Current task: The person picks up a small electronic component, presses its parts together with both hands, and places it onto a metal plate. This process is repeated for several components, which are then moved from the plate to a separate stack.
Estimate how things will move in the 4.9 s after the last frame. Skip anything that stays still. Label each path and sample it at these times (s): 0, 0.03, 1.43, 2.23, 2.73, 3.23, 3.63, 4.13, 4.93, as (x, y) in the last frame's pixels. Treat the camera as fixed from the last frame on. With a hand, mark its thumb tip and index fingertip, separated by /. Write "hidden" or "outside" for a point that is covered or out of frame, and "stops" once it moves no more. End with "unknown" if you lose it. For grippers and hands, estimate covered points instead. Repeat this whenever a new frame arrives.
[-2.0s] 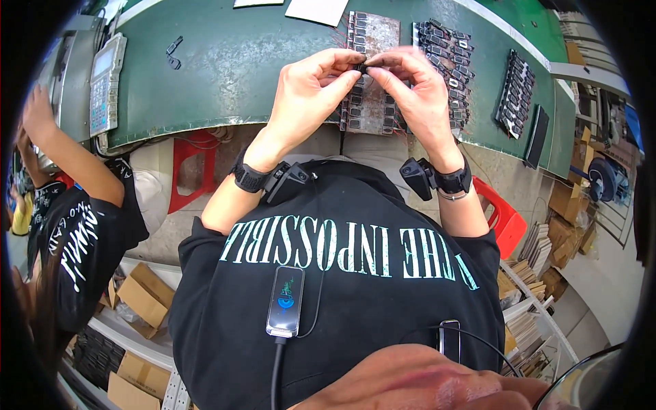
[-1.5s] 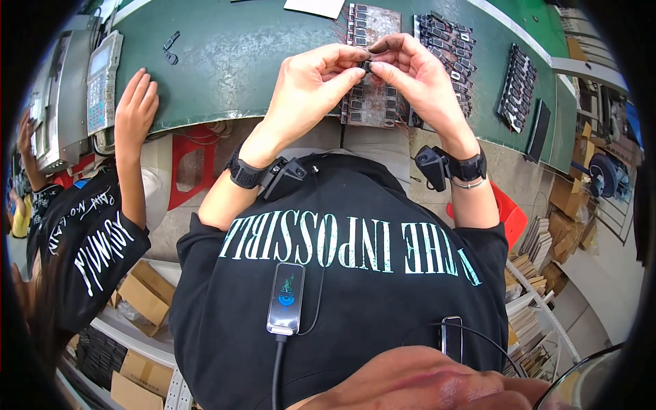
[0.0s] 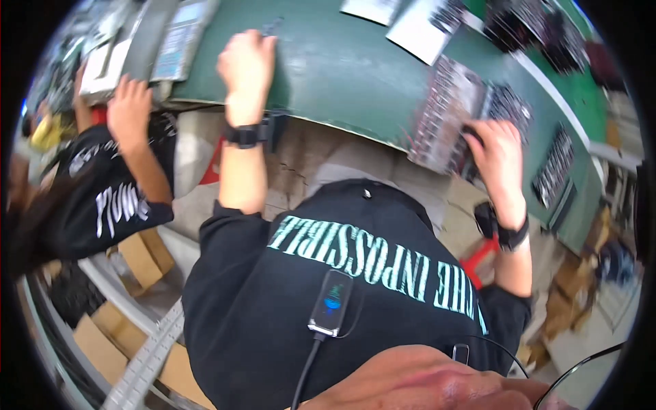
black plastic housing: (267, 33) (266, 33) (415, 91) (404, 88) (394, 86) (383, 85) stops
small wired speaker: (468, 131) (468, 131) (452, 122) (455, 116) (444, 115) (435, 121) (441, 124) (436, 129) (435, 148)
left hand: (273, 39)/(257, 41) (268, 39)/(254, 41) (400, 95)/(402, 77) (397, 99)/(399, 80) (433, 123)/(433, 109) (424, 123)/(428, 117) (428, 124)/(430, 118) (425, 129)/(424, 125) (423, 140)/(432, 133)
right hand: (469, 136)/(472, 125) (468, 134)/(470, 124) (464, 122)/(454, 110) (458, 119)/(450, 108) (457, 119)/(447, 109) (445, 123)/(436, 116) (452, 126)/(440, 118) (443, 131)/(437, 122) (444, 146)/(441, 128)

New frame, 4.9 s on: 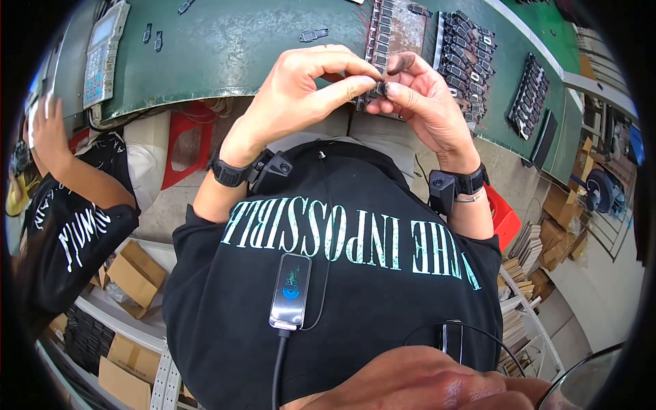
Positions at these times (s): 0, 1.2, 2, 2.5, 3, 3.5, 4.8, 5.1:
black plastic housing: (314, 35) (314, 35) (314, 35) (314, 35) (314, 35) (314, 35) (312, 35) (339, 35)
small wired speaker: (380, 89) (390, 73) (383, 74) (391, 72) (391, 80) (381, 79) (398, 70) (377, 51)
left hand: (362, 83)/(372, 72) (360, 78)/(355, 80) (362, 69)/(355, 78) (367, 70)/(382, 55) (367, 78)/(381, 65) (368, 80)/(360, 78) (309, 43)/(301, 31) (328, 47)/(326, 33)
right hand: (390, 85)/(384, 66) (400, 74)/(401, 60) (394, 76)/(387, 61) (405, 73)/(385, 64) (402, 80)/(375, 66) (392, 79)/(381, 60) (408, 67)/(392, 55) (388, 50)/(377, 38)

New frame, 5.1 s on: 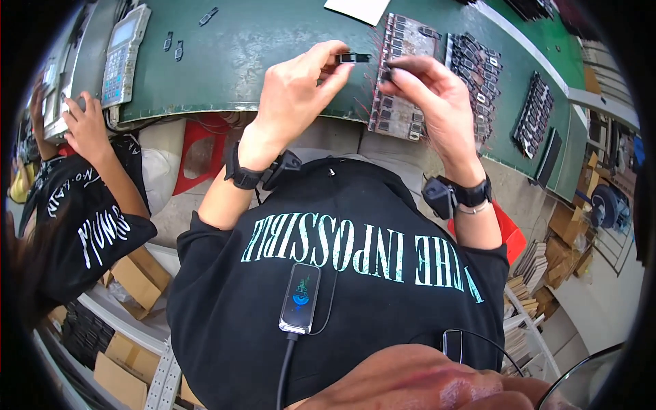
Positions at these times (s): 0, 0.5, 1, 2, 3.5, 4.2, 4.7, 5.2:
black plastic housing: (353, 57) (375, 68) (381, 74) (377, 21) hidden hidden hidden hidden
black plastic housing: (208, 16) (208, 16) (208, 16) (208, 16) outside (392, 68) (390, 73) (389, 84)
small wired speaker: hidden hidden hidden hidden (422, 66) (405, 73) (395, 73) (390, 84)
left hand: (342, 69)/(340, 55) (368, 72)/(375, 59) (373, 74)/(382, 66) (376, 19)/(372, 19) (267, 9)/(261, 9) (383, 76)/(392, 56) (378, 73)/(381, 60) (379, 81)/(389, 73)
right hand: (398, 74)/(388, 61) (392, 70)/(389, 57) (389, 79)/(388, 62) (435, 77)/(436, 68) (433, 77)/(434, 67) (415, 74)/(408, 65) (405, 79)/(406, 68) (404, 85)/(403, 74)

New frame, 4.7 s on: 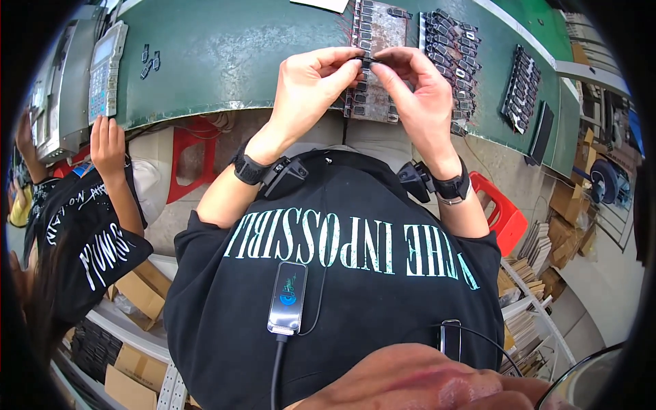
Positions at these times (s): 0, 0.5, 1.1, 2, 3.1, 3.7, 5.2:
black plastic housing: (364, 63) (364, 73) (373, 74) outside stops
small wired speaker: (369, 63) (367, 73) (375, 75) hidden hidden hidden hidden
black plastic housing: hidden hidden hidden hidden (254, 21) (274, 35) (360, 64)
small wired speaker: hidden hidden hidden (405, 89) (398, 65) (395, 66) (364, 63)
left hand: (353, 65)/(356, 51) (354, 72)/(365, 63) (362, 70)/(366, 65) outside (256, 25)/(249, 18) (256, 37)/(252, 29) (352, 64)/(357, 54)
right hand: (380, 67)/(380, 55) (381, 73)/(379, 63) (380, 81)/(379, 64) (402, 92)/(405, 83) (407, 67)/(396, 57) (401, 64)/(392, 53) (372, 68)/(370, 56)

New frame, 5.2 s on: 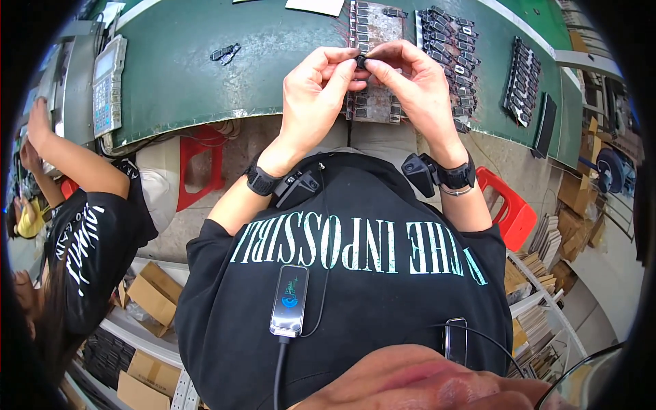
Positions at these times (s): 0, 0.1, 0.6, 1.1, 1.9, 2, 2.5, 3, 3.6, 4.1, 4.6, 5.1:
black plastic housing: (359, 63) (362, 63) (362, 78) outside stops
small wired speaker: (363, 61) (365, 62) (366, 78) hidden hidden hidden hidden hidden hidden hidden hidden hidden
black plastic housing: (220, 52) (220, 52) (220, 52) (220, 52) (225, 47) (216, 50) (354, 42) (357, 60) (361, 67) (367, 76) (365, 70) (369, 76)
small wired speaker: hidden hidden hidden hidden (407, 72) (403, 60) (366, 49) (363, 62) (366, 69) (371, 77) (368, 71) (372, 76)
left hand: (351, 63)/(356, 52) (354, 65)/(359, 55) (351, 73)/(353, 67) outside (219, 57)/(217, 47) (213, 58)/(209, 47) (351, 55)/(351, 35) (352, 68)/(356, 50) (355, 74)/(358, 58) (357, 78)/(364, 65) (356, 74)/(358, 65) (359, 78)/(364, 68)
right hand: (372, 66)/(369, 54) (372, 66)/(370, 52) (379, 90)/(374, 67) (406, 101)/(403, 88) (410, 75)/(412, 66) (413, 61)/(406, 53) (377, 53)/(372, 42) (372, 63)/(370, 53) (372, 69)/(370, 57) (380, 76)/(375, 62) (377, 76)/(382, 67) (379, 79)/(382, 75)

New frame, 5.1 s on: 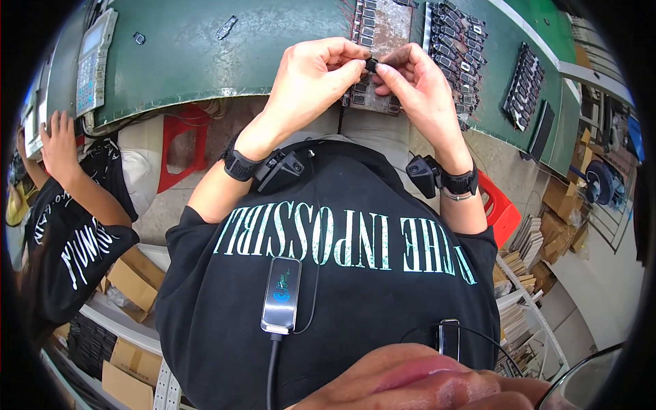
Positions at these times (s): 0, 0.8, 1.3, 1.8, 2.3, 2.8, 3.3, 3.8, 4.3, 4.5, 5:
black plastic housing: (370, 65) (369, 67) (354, 48) outside outside outside outside outside hidden hidden hidden
small wired speaker: (372, 65) (371, 67) (362, 50) hidden hidden hidden hidden hidden hidden hidden hidden
black plastic housing: (226, 27) (226, 27) (226, 27) (226, 27) (226, 27) (226, 27) (220, 27) (360, 45) (360, 48) (363, 47) (362, 53)
small wired speaker: hidden hidden hidden hidden (395, 98) (399, 94) (399, 71) (366, 46) (366, 49) (369, 49) (364, 54)
left hand: (359, 65)/(364, 56) (358, 68)/(363, 58) (339, 40)/(338, 34) outside outside (213, 3)/outside (229, 29)/(222, 24) (344, 43)/(346, 32) (350, 55)/(354, 39) (350, 53)/(354, 40) (351, 55)/(359, 45)
right hand: (379, 68)/(383, 64) (377, 72)/(379, 60) (405, 74)/(401, 61) (397, 103)/(398, 92) (401, 106)/(400, 92) (399, 101)/(400, 89) (408, 76)/(409, 63) (379, 52)/(371, 40) (379, 51)/(378, 42) (384, 50)/(386, 38) (374, 57)/(374, 47)

